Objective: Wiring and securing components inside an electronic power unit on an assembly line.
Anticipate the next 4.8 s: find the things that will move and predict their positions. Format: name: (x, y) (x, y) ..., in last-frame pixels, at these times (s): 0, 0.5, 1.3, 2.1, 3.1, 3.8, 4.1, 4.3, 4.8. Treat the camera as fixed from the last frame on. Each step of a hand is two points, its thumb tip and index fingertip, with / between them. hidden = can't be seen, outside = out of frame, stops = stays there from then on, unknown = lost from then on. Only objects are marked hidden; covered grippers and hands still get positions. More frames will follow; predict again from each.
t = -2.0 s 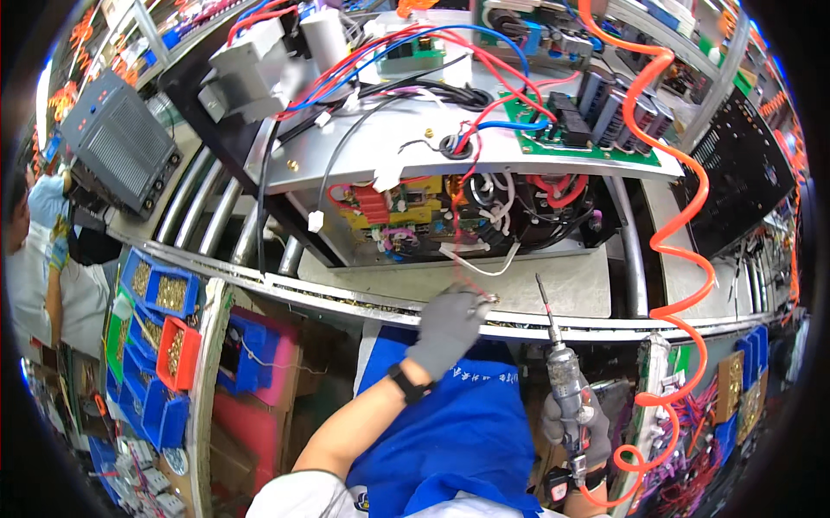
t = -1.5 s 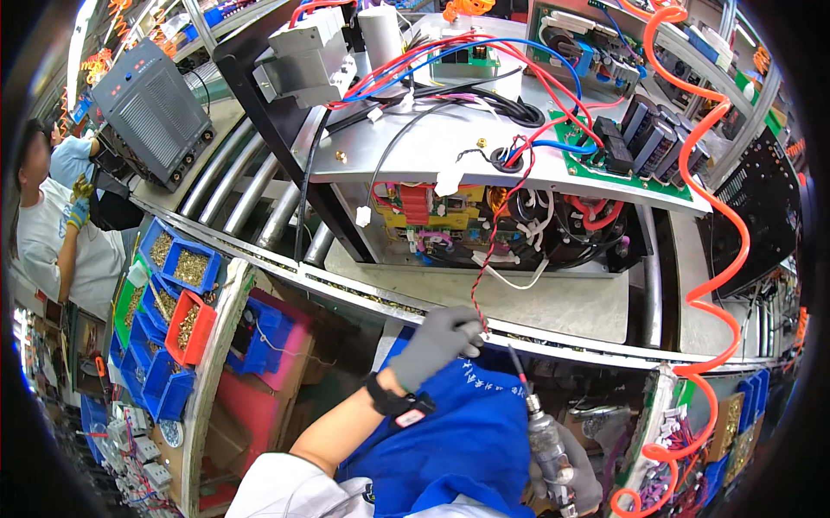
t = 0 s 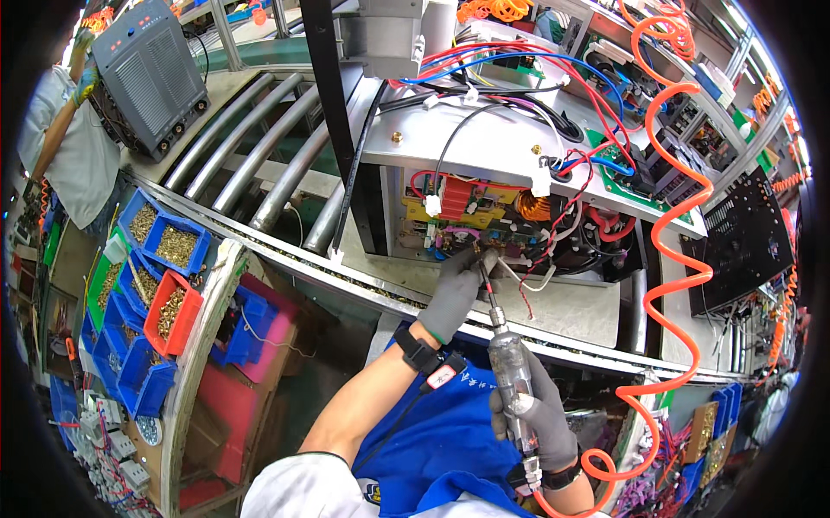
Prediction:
silver pneumatic screwdriver: (512, 376) (508, 366) (499, 362) (458, 360) (432, 357) (468, 384) (491, 385) stops
left hand: (490, 259)/(497, 262) (492, 254)/(493, 263) (501, 255)/(504, 266) (460, 236)/(420, 214) (456, 229)/(421, 215) (435, 216)/(432, 222) (423, 222)/(416, 230) (427, 221)/(429, 239) (431, 225)/(425, 253)
right hand: (513, 400)/(511, 347) (508, 390)/(507, 338) (498, 380)/(496, 335) (444, 380)/(462, 330) (423, 368)/(442, 326) (464, 405)/(468, 350) (488, 408)/(490, 354) (494, 407)/(490, 356) (494, 400)/(492, 350)

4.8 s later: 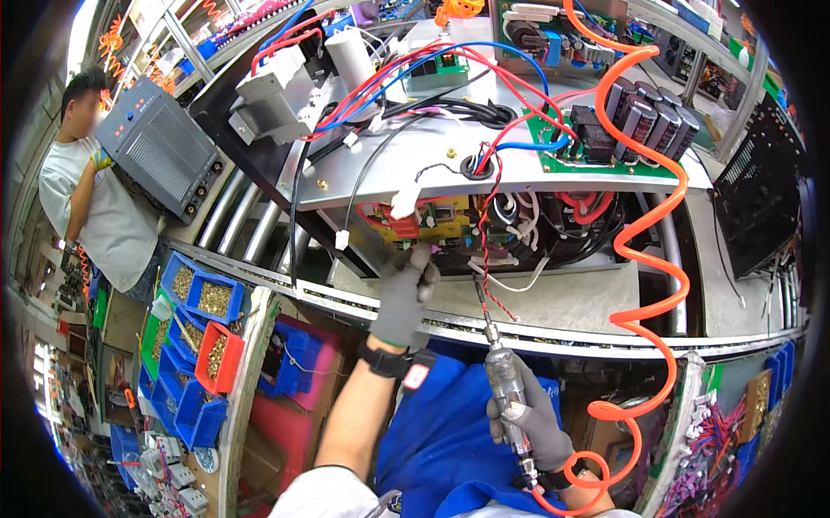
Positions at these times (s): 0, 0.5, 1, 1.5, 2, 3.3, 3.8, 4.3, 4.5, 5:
silver pneumatic screwdriver: (507, 388) (531, 377) (539, 398) (525, 423) (477, 437) (535, 434) (618, 330) (603, 320) stops
white sleeved cable: (514, 289) (514, 289) (514, 289) (514, 289) (514, 289) (514, 289) (514, 289) (514, 289) (495, 282) (496, 265)
left hand: (423, 246)/(423, 273) (416, 269)/(415, 247) (402, 254)/(402, 246) (395, 269)/(377, 251) (422, 249)/(401, 243) (425, 259)/(408, 263) (433, 277)/(414, 267) (469, 298)/(476, 266) (461, 300)/(477, 263) (466, 297)/(474, 274)
right hand: (503, 409)/(506, 357) (504, 417)/(501, 363) (504, 431)/(500, 376) (494, 438)/(492, 379) (488, 440)/(487, 383) (546, 443)/(562, 378) (603, 345)/(620, 314) (521, 312)/(517, 282) (508, 296)/(527, 294) (508, 280)/(528, 285)

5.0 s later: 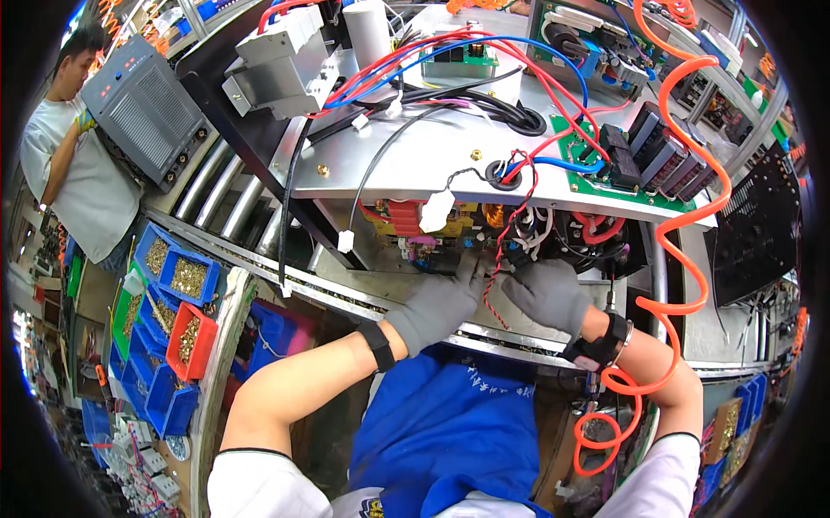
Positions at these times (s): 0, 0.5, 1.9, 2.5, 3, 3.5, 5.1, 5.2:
silver pneumatic screwdriver: (600, 356) (600, 356) (600, 356) (600, 356) (588, 374) (600, 386) stops
white sleeved cable: (499, 272) (507, 275) (512, 260) (515, 259) (514, 258) (514, 258) (519, 264) (524, 264)
left hand: (458, 297)/(469, 274) (476, 308)/(483, 266) (489, 307)/(479, 260) (502, 318)/(484, 315) (494, 309)/(485, 302) (529, 273)/(513, 266) (488, 282)/(483, 281) (488, 284)/(483, 283)
right hand: (506, 286)/(524, 293) (521, 298)/(529, 281) (529, 274)/(534, 257) (536, 272)/(541, 262) (618, 323)/(614, 316) (636, 352)/(626, 339) (530, 260)/(531, 243) (531, 263)/(532, 246)

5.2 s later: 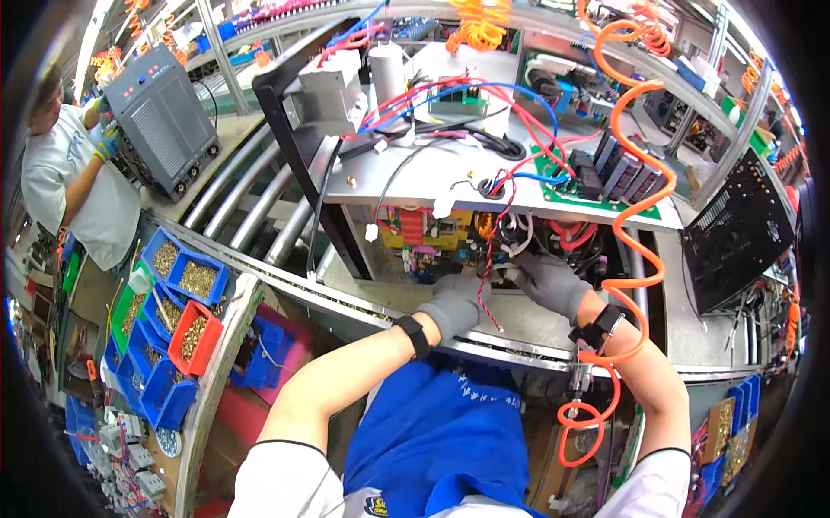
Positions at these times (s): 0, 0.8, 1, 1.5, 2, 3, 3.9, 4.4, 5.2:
silver pneumatic screwdriver: (582, 365) (582, 348) (579, 343) (580, 337) (577, 342) (589, 370) (646, 450) (650, 421) (645, 346)
open power unit with grey transformer: (460, 179) (460, 179) (460, 179) (460, 179) (460, 179) (460, 179) (451, 173) (396, 175) (295, 121)
left hand: (476, 296)/(472, 295) (475, 257)/(472, 263) (491, 245)/(496, 261) (428, 260)/(402, 258) (429, 257)/(407, 255) (426, 277)/(414, 251) (275, 70)/(271, 56) (212, 88)/(207, 81) (593, 412)/(584, 411)
right hand: (515, 273)/(516, 259) (566, 347)/(584, 324) (564, 344)/(582, 325) (553, 344)/(585, 323) (570, 348)/(583, 324) (596, 355)/(585, 338) (658, 389)/(633, 387) (587, 340)/(562, 343) (621, 356)/(644, 315)

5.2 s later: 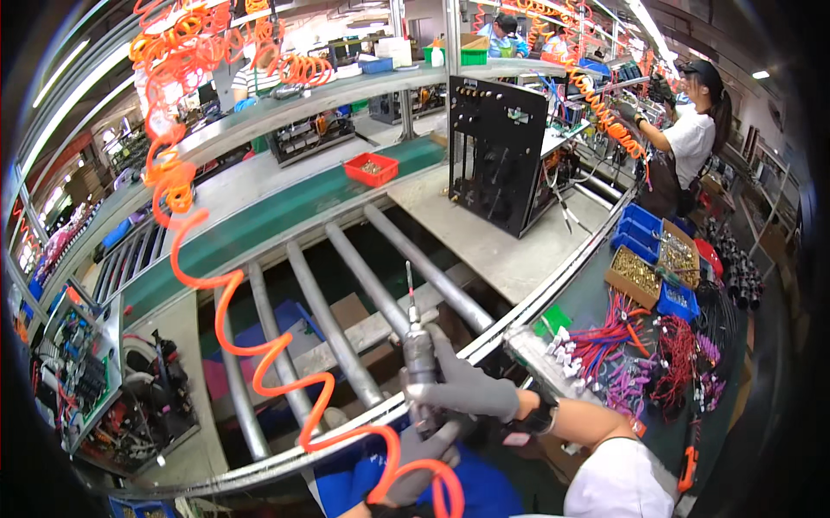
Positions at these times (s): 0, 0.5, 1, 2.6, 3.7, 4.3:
silver pneumatic screwdriver: (420, 369) (308, 436) (360, 462) (365, 296) (364, 382) (364, 382)
open power unit with black panel: (512, 155) (515, 155) (456, 169) (243, 283) stops
blue wire: hidden hidden hidden (229, 200) (182, 178) (223, 238)
left hand: (452, 430)/(451, 431) (372, 424)/(368, 411) (371, 512)/(372, 504) (214, 441)/(236, 431) (232, 216)/(237, 213) (222, 307)/(265, 318)
right hand: (415, 386)/(425, 326) (549, 125)/(552, 118) (497, 139)/(508, 121) (385, 340)/(364, 305) (355, 383)/(344, 401) (260, 227)/(259, 228)

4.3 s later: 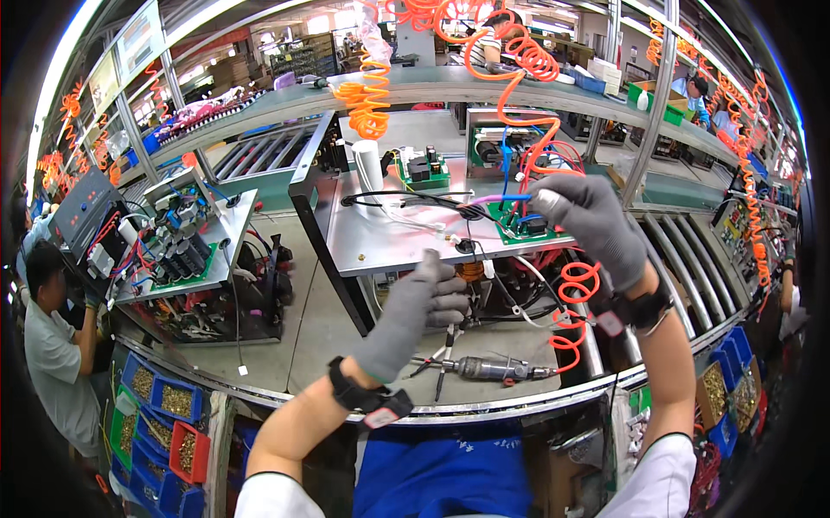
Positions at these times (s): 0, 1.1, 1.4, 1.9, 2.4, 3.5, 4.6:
blue wire: (499, 198) hidden hidden (466, 232) (491, 215) stops
red wire: hidden hidden hidden hidden (521, 199) (541, 162) (522, 184)
thin black wire: (469, 233) (453, 240) (450, 241) (394, 154) (424, 195) stops
left hand: (437, 253)/(456, 277) (456, 246)/(446, 234) (459, 243)/(451, 229) (350, 142)/(342, 127) (441, 373)/(435, 333) (444, 424)/(441, 406) (503, 268)/(498, 232)
right hand: (532, 205)/(522, 203) (471, 231)/(479, 221) (465, 231)/(466, 229) (460, 219)/(469, 214) (477, 160)/(473, 163) (547, 154)/(548, 148) (563, 171)/(558, 158)

